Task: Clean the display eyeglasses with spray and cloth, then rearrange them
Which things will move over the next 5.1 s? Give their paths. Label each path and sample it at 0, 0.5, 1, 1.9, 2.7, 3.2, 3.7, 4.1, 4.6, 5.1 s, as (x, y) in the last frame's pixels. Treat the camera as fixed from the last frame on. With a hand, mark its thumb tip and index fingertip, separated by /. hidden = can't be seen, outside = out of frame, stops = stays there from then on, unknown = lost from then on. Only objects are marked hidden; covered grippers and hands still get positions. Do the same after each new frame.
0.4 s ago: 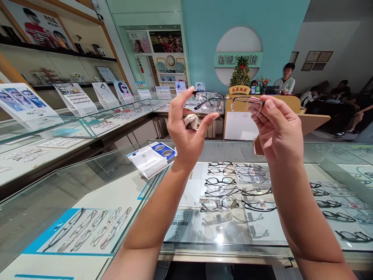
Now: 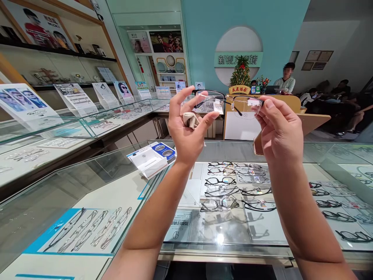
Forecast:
thin half-rim eyeglasses: (227, 103) (228, 100) (231, 111) (179, 177) (185, 178) (188, 179) stops
beige cleaning cloth: (190, 120) (208, 147) (210, 166) (102, 233) (97, 234) stops
white display case drawer: (224, 256) (224, 256) (224, 256) (224, 256) (224, 256) (224, 256) (219, 255) (221, 256) (224, 265) outside
left hand: (221, 112)/(194, 84) (211, 102)/(211, 98) (224, 111)/(233, 128) (129, 204)/(125, 206) outside outside (211, 252)/(210, 261) (209, 253)/(212, 260) (210, 278)/outside outside
right hand: (264, 102)/(262, 99) (266, 105)/(256, 99) (236, 129)/(232, 125) (185, 185)/(187, 185) (177, 184)/(176, 184) (286, 212)/(282, 208) (315, 211)/(315, 212) (311, 210)/(311, 213) (310, 213)/(310, 215) (301, 210)/(300, 211)

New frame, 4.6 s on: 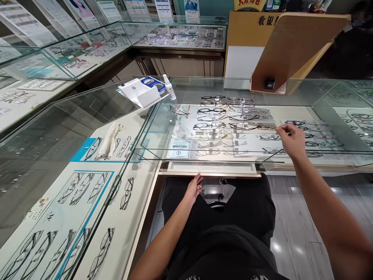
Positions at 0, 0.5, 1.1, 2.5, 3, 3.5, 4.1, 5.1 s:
thin half-rim eyeglasses: (180, 112) (180, 112) (180, 112) (194, 131) (186, 124) (183, 125) (183, 124) (179, 124)
white display case drawer: (210, 169) (212, 182) (212, 182) (213, 181) (206, 181) (205, 180) (205, 180) (208, 179)
left hand: (200, 173)/(201, 178) (208, 172)/(206, 176) (177, 155)/(174, 144) (177, 191)/(171, 181) (176, 193)/(168, 184) (176, 192)/(169, 183) (175, 193)/(170, 182) (165, 187)/(169, 186)
right hand: (277, 130)/(277, 133) (270, 127)/(269, 129) (177, 107)/(178, 111) (192, 141)/(193, 134) (183, 125)/(187, 126) (180, 126)/(185, 126) (180, 123)/(184, 126) (207, 128)/(211, 130)

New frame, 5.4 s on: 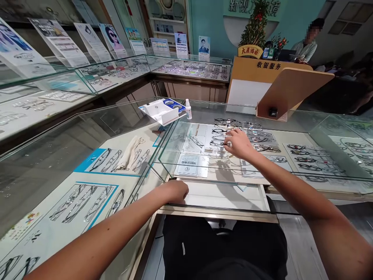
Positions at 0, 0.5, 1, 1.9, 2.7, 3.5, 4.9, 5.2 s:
bunch of thin-framed eyeglasses: (223, 142) (222, 141) (212, 154) (222, 162) (224, 167) stops
right hand: (224, 145)/(225, 146) (224, 143)/(225, 145) (219, 152)/(220, 154) (225, 165)/(223, 165) (224, 172)/(225, 174) (222, 167)/(224, 170) (223, 166)/(224, 166) (216, 184)/(216, 184)

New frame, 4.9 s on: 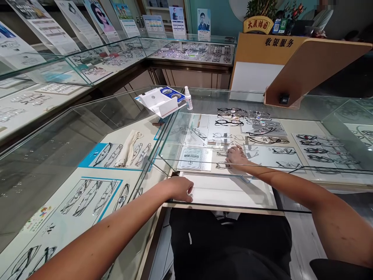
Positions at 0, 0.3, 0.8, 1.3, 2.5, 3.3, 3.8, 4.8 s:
bunch of black-framed eyeglasses: (230, 121) (230, 121) (229, 120) (229, 119) (217, 158) (218, 131) stops
right hand: (227, 159)/(228, 159) (220, 179)/(220, 178) (230, 126)/(233, 123) (229, 122)/(230, 122) (218, 160)/(219, 162) (218, 137)/(218, 137) (218, 136)/(219, 138) (219, 134)/(220, 133)

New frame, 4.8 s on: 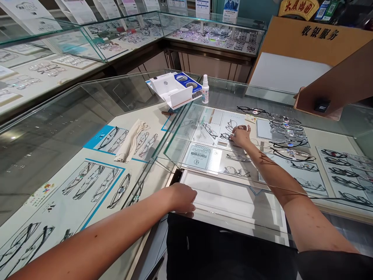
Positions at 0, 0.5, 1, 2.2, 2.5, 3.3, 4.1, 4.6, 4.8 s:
black-framed eyeglasses: (251, 110) (251, 110) (251, 110) (251, 110) (243, 103) (232, 134) (230, 124) stops
left hand: (193, 210)/(191, 203) (193, 210)/(191, 203) (193, 210)/(193, 199) (192, 206)/(193, 194) (190, 208)/(192, 203) (185, 207)/(188, 203) (184, 202)/(188, 199) (186, 203)/(187, 201) (182, 207)/(185, 204)

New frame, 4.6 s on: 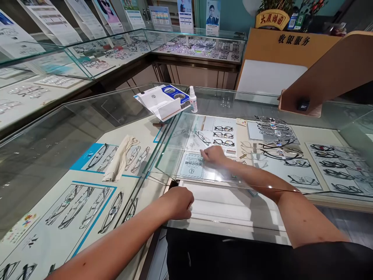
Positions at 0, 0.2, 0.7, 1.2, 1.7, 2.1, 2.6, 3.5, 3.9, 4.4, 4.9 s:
bunch of dark-rimmed eyeglasses: (281, 150) (281, 150) (281, 150) (285, 151) (278, 150) (305, 191) (276, 197) (266, 171) (267, 170) (265, 166) (266, 166)
left hand: (183, 217)/(184, 214) (179, 221)/(182, 217) (224, 222)/(215, 225) (293, 155)/(284, 152) (286, 150)/(280, 152) (336, 196)/(324, 200) (286, 197)/(279, 200) (270, 174)/(266, 176) (276, 174)/(268, 172) (273, 168)/(268, 164) (273, 167)/(270, 163)
right hand: (201, 151)/(207, 159) (192, 186)/(204, 192) (332, 149)/(332, 167) outside (369, 153)/outside (369, 153)/(372, 159) (369, 152)/(370, 158) (368, 152)/(368, 157) (368, 152)/(368, 157) (367, 153)/(369, 158) (368, 153)/(371, 159)

